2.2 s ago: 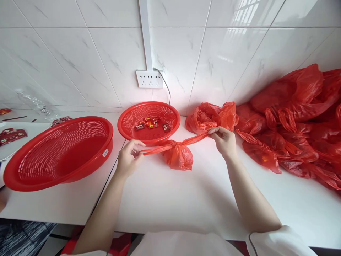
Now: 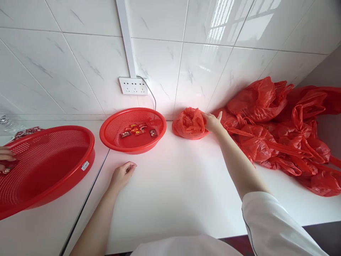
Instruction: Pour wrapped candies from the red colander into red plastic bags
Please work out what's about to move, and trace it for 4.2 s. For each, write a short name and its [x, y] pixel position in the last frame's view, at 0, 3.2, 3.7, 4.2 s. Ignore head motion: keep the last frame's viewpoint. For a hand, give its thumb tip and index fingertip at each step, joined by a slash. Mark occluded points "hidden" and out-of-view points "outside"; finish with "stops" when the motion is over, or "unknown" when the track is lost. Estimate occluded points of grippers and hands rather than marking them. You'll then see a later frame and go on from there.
red plastic bag: [196, 121] [166, 187] [156, 176] [155, 175]
left hand: [136, 166]/[136, 169] [150, 188]/[148, 182] [139, 182]/[140, 178] [142, 176]/[144, 172]
right hand: [203, 123]/[201, 117] [166, 154]/[166, 153] [175, 174]/[173, 172] [178, 172]/[178, 175]

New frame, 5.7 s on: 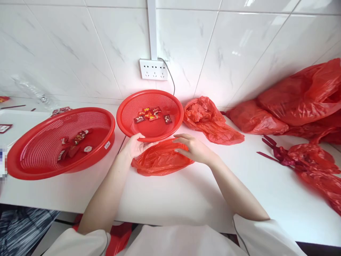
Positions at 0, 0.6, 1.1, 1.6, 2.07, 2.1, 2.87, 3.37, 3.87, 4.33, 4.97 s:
red plastic colander: [150, 115] [156, 107] [154, 106] [146, 105] [168, 108] [170, 108] [145, 100] [151, 100] [156, 100] [140, 97] [161, 107]
small dark red wrapped candy: [168, 119] [168, 119] [169, 144] [166, 146] [170, 149] [170, 149] [176, 153] stops
small red wrapped candy: [139, 119] [139, 119] [139, 119] [139, 119] [157, 136] [158, 137] [164, 155] [164, 155] [164, 155] [164, 155] hidden
red and gold wrapped candy: hidden hidden hidden hidden hidden hidden hidden [168, 138] [169, 135] [169, 146] hidden
left hand: [146, 137]/[153, 136] [152, 147]/[157, 145] [150, 146]/[156, 144] [147, 144]/[154, 142] [160, 152]/[165, 148] [161, 152]/[165, 148] [150, 145]/[156, 141] unknown
right hand: [178, 150]/[172, 143] [177, 131]/[172, 129] [172, 148]/[165, 143] [171, 150]/[169, 149] [163, 145]/[157, 135] [162, 146]/[156, 136] [174, 138]/[170, 139] [168, 140]/[163, 135] [168, 141]/[167, 131] [168, 144]/[164, 144] [163, 149]/[158, 142]

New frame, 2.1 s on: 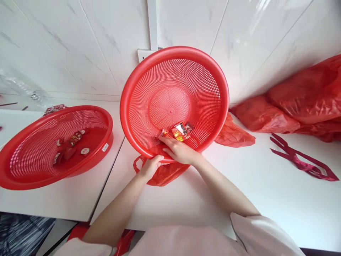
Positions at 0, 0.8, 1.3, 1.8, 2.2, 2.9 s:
red plastic colander: [173, 107] [145, 98] [151, 98] [158, 98] [139, 94] [163, 106]
small dark red wrapped candy: [175, 154] [182, 160] stops
small red wrapped candy: [160, 139] [168, 160] [168, 160] [168, 160] [168, 160] hidden
red and gold wrapped candy: hidden hidden [171, 139] [172, 138] [172, 149] hidden
left hand: [163, 155]/[168, 150] [151, 147]/[157, 142] unknown
right hand: [165, 149]/[158, 138] [178, 140]/[173, 142] [171, 141]/[166, 136] [172, 145]/[170, 132] [171, 148]/[167, 147] [166, 153]/[161, 144]

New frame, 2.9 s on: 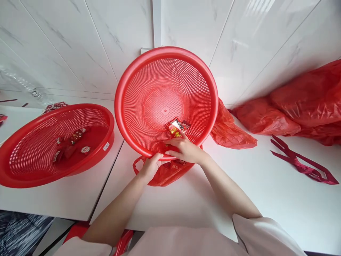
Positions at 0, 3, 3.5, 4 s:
bunch of yellow and white-red candy packets: [176, 129] [178, 134] [182, 138] [190, 130]
left hand: [163, 153]/[167, 144] [160, 152]/[163, 153] unknown
right hand: [167, 153]/[162, 144] [183, 135]/[180, 128] [184, 138]/[184, 132] [182, 134]/[179, 126]

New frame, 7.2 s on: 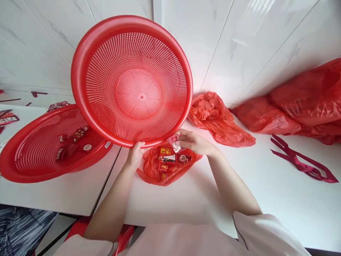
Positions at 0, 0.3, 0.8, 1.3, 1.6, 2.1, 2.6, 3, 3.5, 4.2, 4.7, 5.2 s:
red plastic bag: [168, 164] [168, 164] [168, 164] [168, 164] [168, 164] [168, 164] [168, 164] [168, 164] [171, 168] hidden [204, 176] [209, 178]
red plastic colander: [134, 85] [131, 87] [150, 86] [175, 44] [205, 33] [138, 65] [22, 185] [47, 155] [44, 157] stops
red plastic colander with white sticker: [59, 143] [59, 143] [59, 143] [64, 141] [126, 109] [139, 111] [155, 114] stops
maroon candy packet: [176, 146] [179, 164] [179, 164] [179, 164] [179, 164] [179, 164] [179, 164] [179, 164] [179, 164] hidden hidden hidden
left hand: [146, 142]/[151, 138] [143, 141]/[148, 139] [136, 148]/[137, 139] [106, 147]/[106, 141] [129, 138]/[138, 132] [145, 133]/[147, 131] [161, 147]/[168, 135] [151, 161]/[153, 147] [136, 170]/[134, 174] [213, 145]/[209, 136] [196, 120]/[199, 127] [177, 132]/[185, 139]
right hand: [177, 144]/[173, 139] [183, 138]/[175, 124] [187, 130]/[190, 123] [198, 121]/[209, 115] [213, 116]/[225, 109] [189, 127]/[196, 118] [103, 165]/[101, 154] [94, 168]/[93, 146] [200, 147]/[198, 133] [213, 132]/[202, 132] [213, 135]/[218, 126] [201, 127]/[192, 111]

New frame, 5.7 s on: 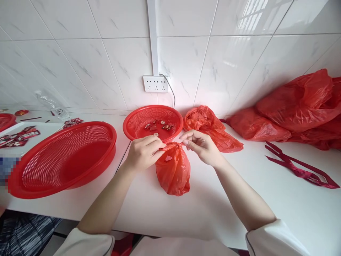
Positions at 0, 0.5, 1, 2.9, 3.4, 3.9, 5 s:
red plastic bag: [173, 169] [177, 164] [182, 166] [304, 166] stops
red plastic bag: [223, 142] [223, 142] [223, 142] [207, 132] [204, 129] [173, 166] [158, 175]
left hand: [163, 147]/[164, 150] [137, 158]/[130, 166] [158, 170]/[155, 171] [204, 145]/[196, 124] [198, 149]/[196, 130] [179, 161]/[165, 161] [158, 160]/[165, 164]
right hand: [185, 142]/[181, 140] [234, 138]/[235, 137] [174, 171]/[172, 149] [221, 121]/[219, 131] [224, 142]/[216, 144] [190, 167]/[185, 160] [172, 176]/[168, 179]

